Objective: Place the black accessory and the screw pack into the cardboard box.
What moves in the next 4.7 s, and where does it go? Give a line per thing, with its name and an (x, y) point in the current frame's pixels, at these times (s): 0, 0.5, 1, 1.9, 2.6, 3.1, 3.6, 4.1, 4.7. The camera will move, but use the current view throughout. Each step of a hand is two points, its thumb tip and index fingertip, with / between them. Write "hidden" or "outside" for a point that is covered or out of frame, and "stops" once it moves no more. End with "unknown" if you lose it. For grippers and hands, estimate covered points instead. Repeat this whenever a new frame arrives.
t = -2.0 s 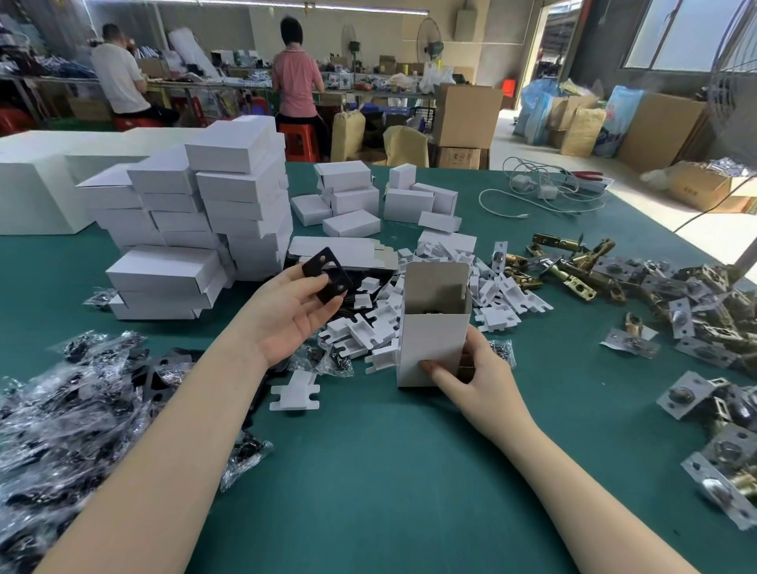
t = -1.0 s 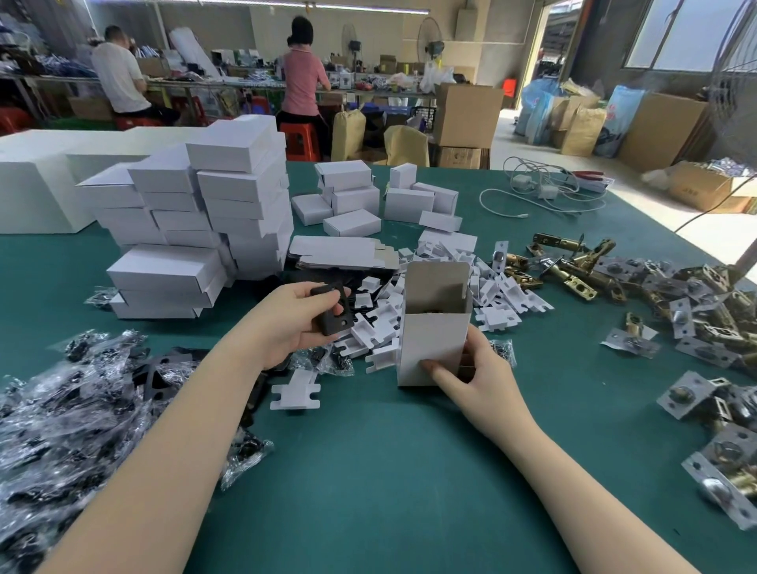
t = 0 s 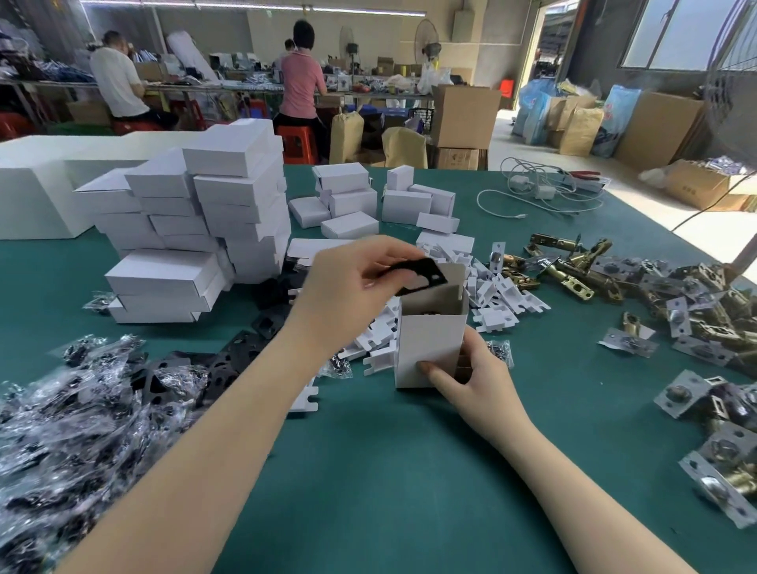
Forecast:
black plate with holes: (416, 276) (434, 302) hidden hidden hidden hidden hidden hidden hidden
white cardboard box: (429, 340) (430, 341) (431, 342) (419, 348) (421, 352) stops
left hand: (408, 273)/(427, 254) (432, 297)/(450, 289) (433, 298)/(449, 311) (399, 321)/(410, 301) (401, 313)/(402, 273) (413, 339)/(422, 317) (408, 329)/(413, 309) (409, 319)/(415, 311) (381, 289)/(397, 285)
right hand: (423, 366)/(433, 332) (421, 367)/(435, 327) (421, 366)/(434, 330) (441, 336)/(440, 308) (453, 316)/(453, 292) (442, 336)/(436, 325) (441, 337)/(438, 320) (445, 324)/(445, 314) (454, 308)/(452, 308)

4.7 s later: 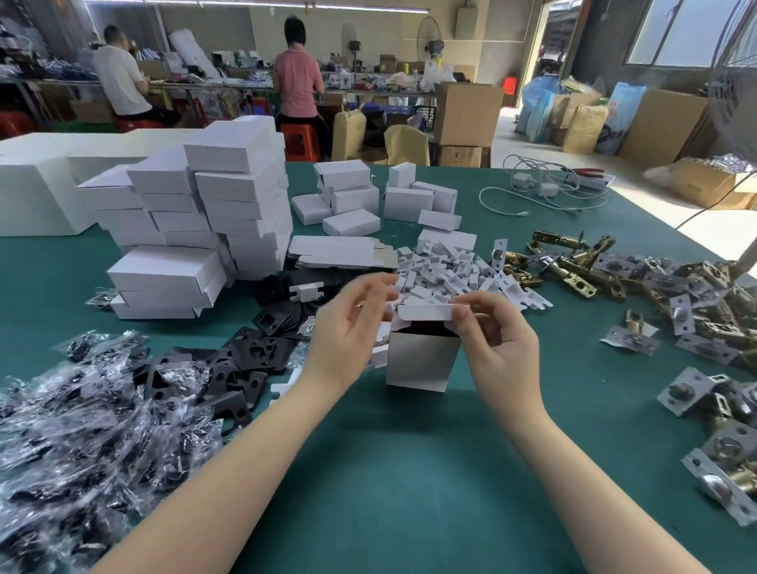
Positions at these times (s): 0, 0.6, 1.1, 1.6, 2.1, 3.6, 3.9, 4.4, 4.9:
small clear screw pack: hidden (336, 364) (338, 364) (336, 311) (366, 283) hidden hidden hidden hidden
white cardboard box: (422, 353) (422, 351) (422, 350) (424, 343) (423, 341) (426, 342) (425, 340) (425, 340) (427, 289)
left hand: (382, 285)/(398, 281) (292, 316)/(290, 317) (337, 347)/(349, 331) (323, 291)/(341, 291) (354, 273)/(352, 244) (438, 295)/(449, 292) (424, 288)/(429, 287) (423, 295)/(431, 299) (435, 234)/(444, 236)
right hand: (455, 304)/(453, 304) (462, 281)/(462, 313) (464, 280)/(463, 312) (469, 296)/(447, 287) (473, 325)/(426, 314) (472, 301)/(441, 280) (471, 302)/(438, 280) (456, 295)/(436, 268) (460, 239)/(445, 208)

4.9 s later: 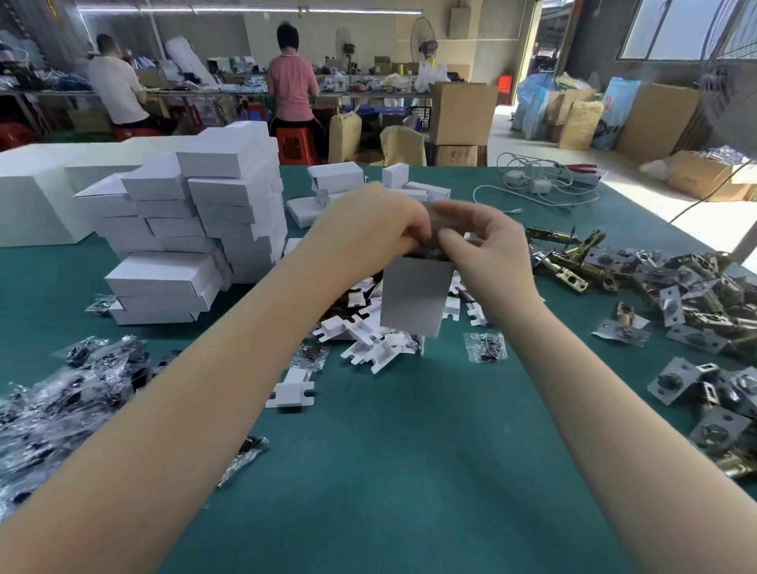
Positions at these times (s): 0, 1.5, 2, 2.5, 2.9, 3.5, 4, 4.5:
white cardboard box: (416, 288) (414, 323) (423, 331) (431, 344) (418, 342) stops
left hand: (422, 233)/(431, 235) (431, 282)/(414, 303) (422, 298)/(409, 261) (420, 313)/(424, 302) (402, 303)/(397, 279) (406, 307)/(413, 294) (409, 313)/(414, 302) (406, 310)/(413, 302)
right hand: (447, 237)/(432, 207) (435, 270)/(422, 241) (452, 281)/(440, 254) (451, 295)/(447, 274) (431, 299)/(433, 294) (423, 307)/(431, 298) (426, 313)/(432, 307) (428, 313)/(438, 311)

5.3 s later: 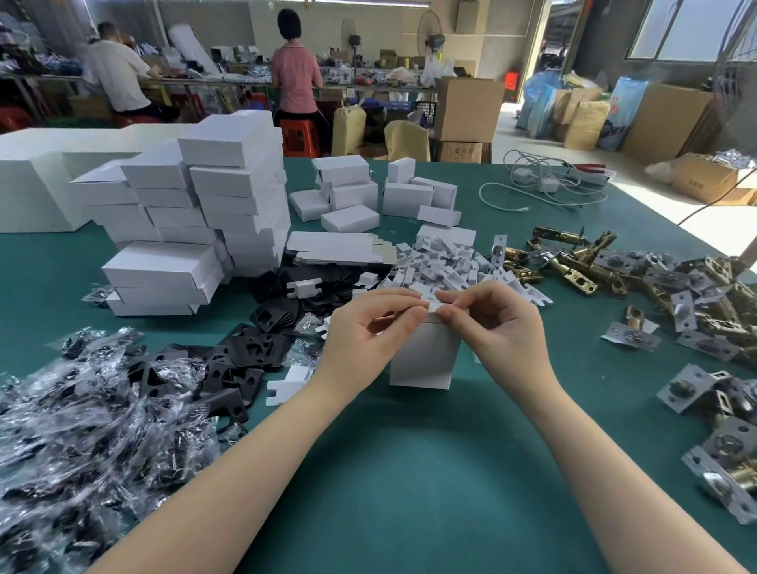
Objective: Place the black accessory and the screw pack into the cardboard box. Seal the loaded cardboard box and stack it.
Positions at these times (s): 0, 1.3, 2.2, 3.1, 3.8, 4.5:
white cardboard box: (425, 346) (425, 342) (170, 229) (156, 250) stops
white folding cardboard box: (338, 245) (338, 245) (338, 245) (338, 245) (341, 242) (418, 282)
left hand: (421, 306)/(432, 300) (416, 324)/(424, 301) (175, 220)/(153, 234) (300, 221)/(282, 193) (322, 258)/(330, 266) (387, 296)/(398, 287)
right hand: (442, 311)/(454, 311) (428, 338)/(441, 317) (455, 324)/(451, 300) (428, 346)/(426, 329) (424, 348)/(417, 344) (439, 331)/(456, 297)

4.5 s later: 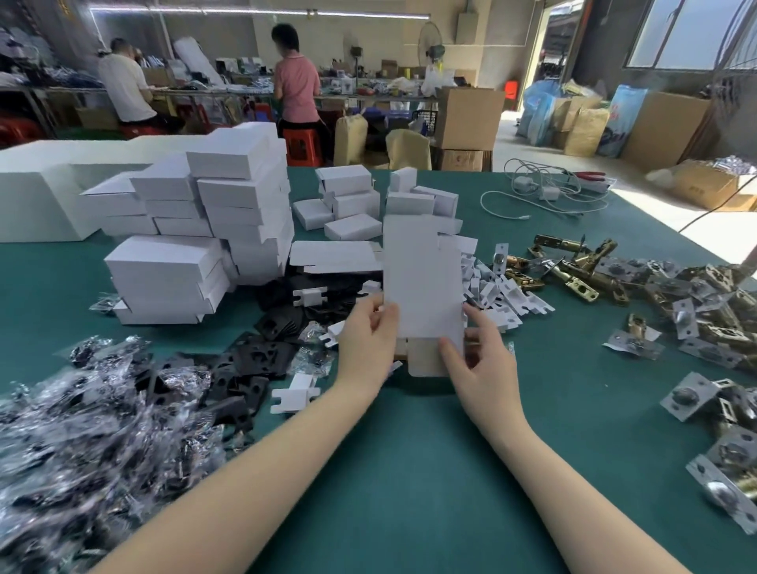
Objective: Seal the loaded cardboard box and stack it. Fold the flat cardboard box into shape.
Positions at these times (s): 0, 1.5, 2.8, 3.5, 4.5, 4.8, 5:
white folding cardboard box: (422, 291) (434, 301) (426, 336) (436, 302) (431, 312) (432, 321) (431, 322)
left hand: (391, 304)/(401, 295) (408, 349)/(407, 287) (404, 307)/(391, 337) (400, 324)/(392, 289) (403, 327)/(415, 304) (412, 329)/(417, 310) (425, 338)/(423, 318)
right hand: (443, 339)/(460, 305) (466, 334)/(446, 316) (451, 326)/(455, 361) (450, 331)/(469, 300) (463, 332)/(455, 309) (458, 346)/(455, 313) (447, 348)/(455, 330)

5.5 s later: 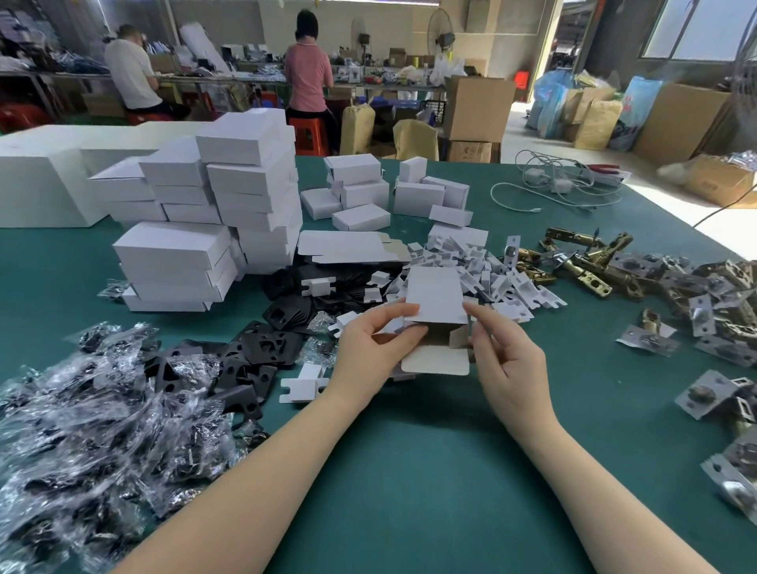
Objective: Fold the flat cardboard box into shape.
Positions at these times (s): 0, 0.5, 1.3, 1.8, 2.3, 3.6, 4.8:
white folding cardboard box: (435, 309) (440, 306) (439, 309) (439, 308) (446, 283) (411, 333) (405, 334)
left hand: (423, 325)/(420, 309) (427, 329)/(430, 307) (421, 322)/(428, 306) (435, 334)/(444, 324) (435, 334)/(443, 314) (441, 365)/(428, 291) (431, 363)/(434, 292)
right hand: (471, 331)/(462, 310) (451, 347)/(456, 309) (450, 344)/(446, 341) (467, 323)/(461, 327) (458, 323)/(486, 303) (462, 323)/(467, 296) (443, 336)/(464, 290)

